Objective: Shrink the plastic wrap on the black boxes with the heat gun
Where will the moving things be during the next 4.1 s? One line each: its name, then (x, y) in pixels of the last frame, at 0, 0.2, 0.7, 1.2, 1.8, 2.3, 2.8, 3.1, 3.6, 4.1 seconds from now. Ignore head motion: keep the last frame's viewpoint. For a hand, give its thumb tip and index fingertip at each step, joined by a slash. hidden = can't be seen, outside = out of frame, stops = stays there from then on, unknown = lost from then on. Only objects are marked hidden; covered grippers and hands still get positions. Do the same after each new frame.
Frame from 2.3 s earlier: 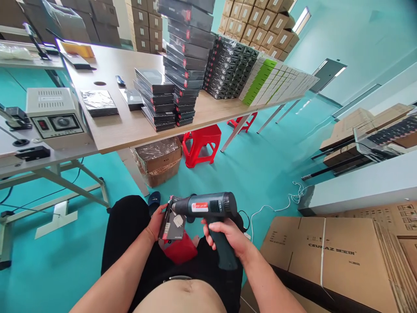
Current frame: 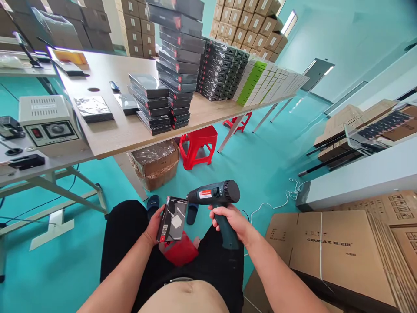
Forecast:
dark teal heat gun: (219, 200) (220, 203) (221, 218) (219, 228) (214, 223) (216, 219) (214, 222) (222, 214) (228, 221) (226, 218)
plastic-wrapped black product box: (174, 219) (174, 219) (173, 218) (171, 212) (170, 212) (170, 208) stops
left hand: (168, 207)/(178, 212) (167, 207)/(178, 210) (166, 206)/(177, 209) (162, 202)/(171, 204) (162, 204)/(167, 206) (159, 203)/(165, 205) (159, 203)/(164, 205) (158, 205)/(165, 204) (163, 209)/(166, 204) (163, 211)/(165, 207)
right hand: (214, 209)/(210, 208) (218, 215)/(213, 213) (219, 238)/(213, 235) (217, 240)/(209, 237) (209, 237)/(203, 235) (210, 232)/(206, 230) (206, 235)/(200, 232) (214, 223)/(208, 221) (225, 232)/(216, 229) (223, 228)/(215, 225)

